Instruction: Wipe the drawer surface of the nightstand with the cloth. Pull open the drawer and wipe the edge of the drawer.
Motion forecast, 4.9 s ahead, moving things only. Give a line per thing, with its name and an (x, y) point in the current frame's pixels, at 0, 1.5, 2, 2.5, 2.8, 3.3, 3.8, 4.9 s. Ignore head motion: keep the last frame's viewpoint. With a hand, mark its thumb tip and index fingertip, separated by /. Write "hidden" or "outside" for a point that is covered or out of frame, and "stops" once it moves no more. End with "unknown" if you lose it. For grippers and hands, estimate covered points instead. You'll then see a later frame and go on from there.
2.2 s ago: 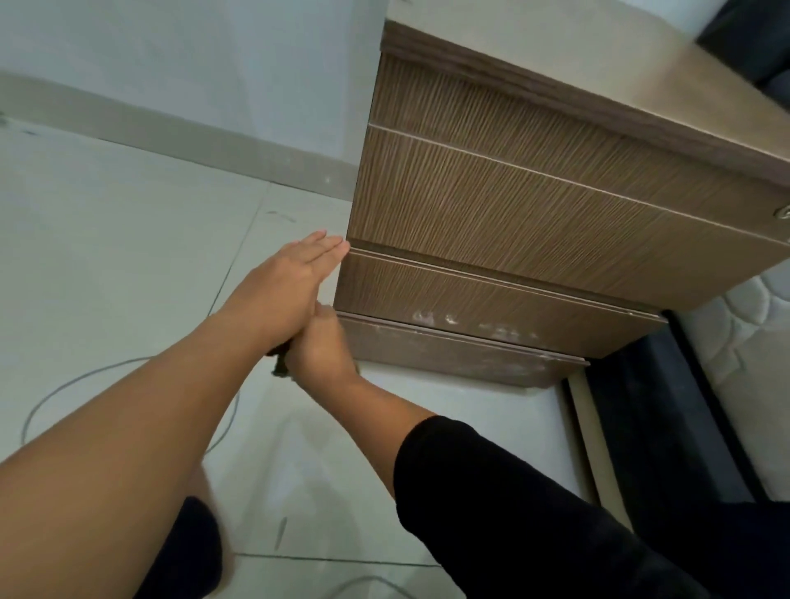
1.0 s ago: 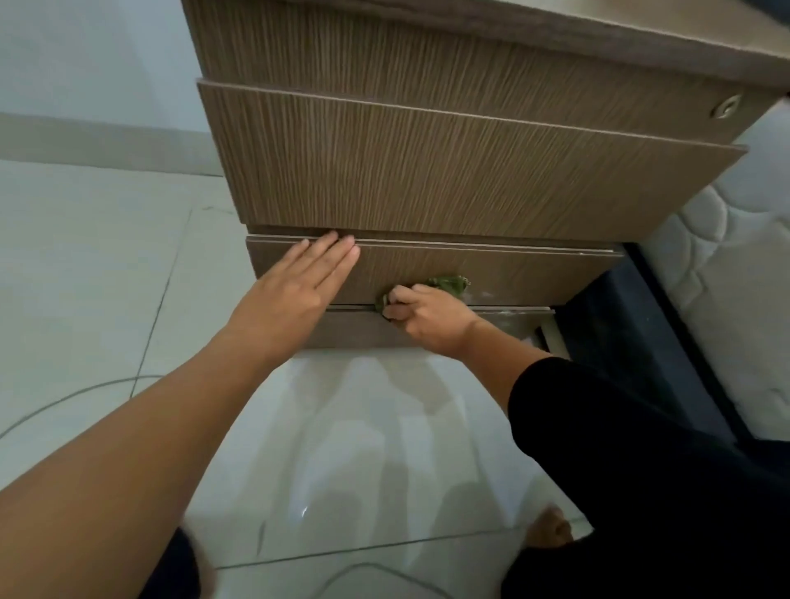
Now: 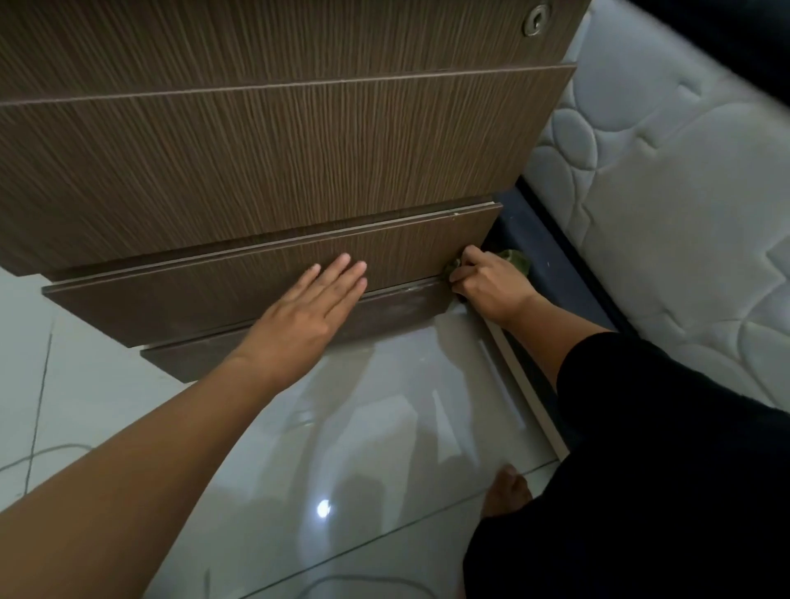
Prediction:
green striped cloth: (496, 263) (449, 311) (362, 340) (256, 373) (194, 393) (155, 454) (256, 430) (210, 330)
wood-grain drawer with white interior: (331, 330) (319, 354) (320, 355) (322, 355) (314, 360) (313, 364) (319, 362) (312, 330)
left hand: (301, 323)/(351, 275) (318, 360)/(324, 314) (268, 367)/(265, 328) (158, 400)/(160, 378) (119, 398)/(121, 376) (83, 410)/(90, 396) (138, 417)/(155, 409) (95, 387)/(104, 374)
right hand: (464, 275)/(457, 279) (467, 300)/(467, 293) (378, 332)/(378, 313) (276, 346)/(275, 341) (212, 363)/(215, 355) (142, 405)/(131, 393) (261, 389)/(302, 351) (168, 369)/(177, 373)

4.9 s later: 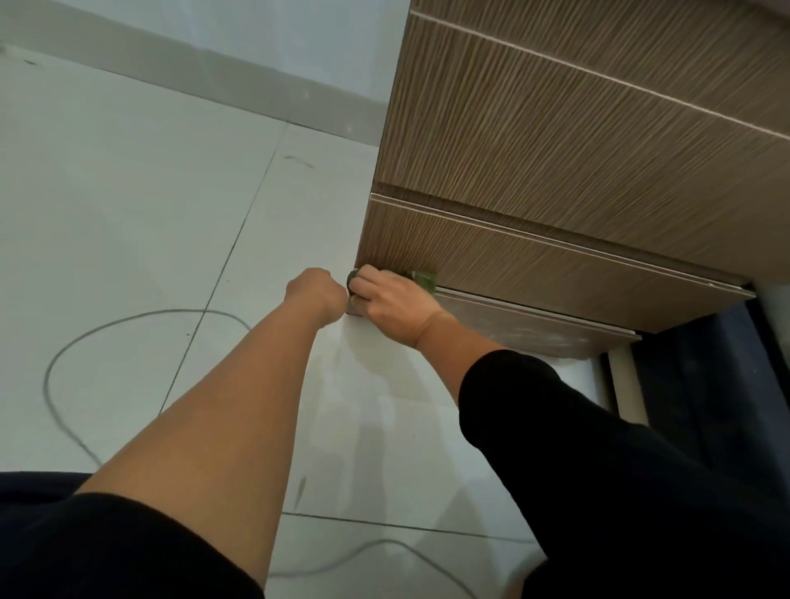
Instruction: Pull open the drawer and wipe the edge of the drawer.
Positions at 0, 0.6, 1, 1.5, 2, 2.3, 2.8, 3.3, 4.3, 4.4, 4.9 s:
green striped cloth: (413, 282) (458, 294) (557, 320) (663, 393) (583, 343) (571, 336) (483, 322) (373, 307) (397, 311) (398, 311) (464, 337)
left hand: (325, 287)/(321, 278) (371, 307)/(374, 306) (446, 325)/(436, 314) (491, 345)/(488, 309) (498, 346)/(526, 315) (484, 337)/(521, 307) (396, 307)/(423, 272) (341, 300)/(360, 258) (332, 299)/(328, 273) (343, 297)/(333, 276) (374, 316)/(354, 291)
right hand: (368, 298)/(370, 304) (416, 311)/(419, 320) (507, 332)/(511, 343) (626, 356)/(619, 347) (610, 347)/(595, 337) (594, 332)/(581, 322) (495, 310)/(487, 311) (383, 287)/(371, 287) (356, 316)/(352, 308) (355, 315)/(350, 305) (426, 334)/(428, 325)

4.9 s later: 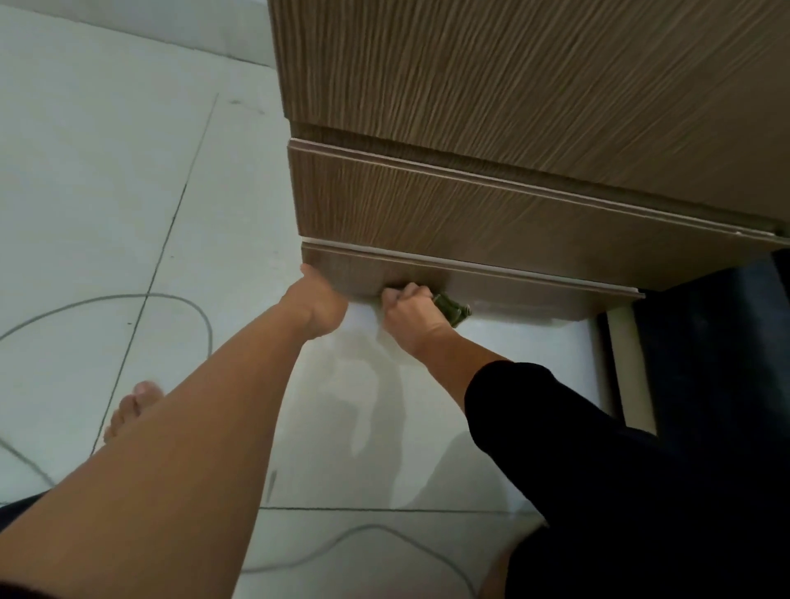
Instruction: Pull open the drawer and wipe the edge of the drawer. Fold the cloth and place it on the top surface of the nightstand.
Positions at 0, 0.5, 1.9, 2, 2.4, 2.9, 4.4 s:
green striped cloth: (444, 308) (551, 327) (529, 316) (503, 316) (354, 303) (312, 336) hidden
left hand: (331, 295)/(309, 263) (417, 309)/(407, 303) (439, 308)/(433, 307) (424, 305)/(417, 309) (351, 266)/(333, 275) (254, 293)/(258, 308) unknown
right hand: (400, 307)/(403, 296) (500, 318)/(492, 311) (552, 306)/(542, 301) (532, 306)/(520, 303) (377, 281)/(358, 283) (315, 304)/(302, 314) unknown

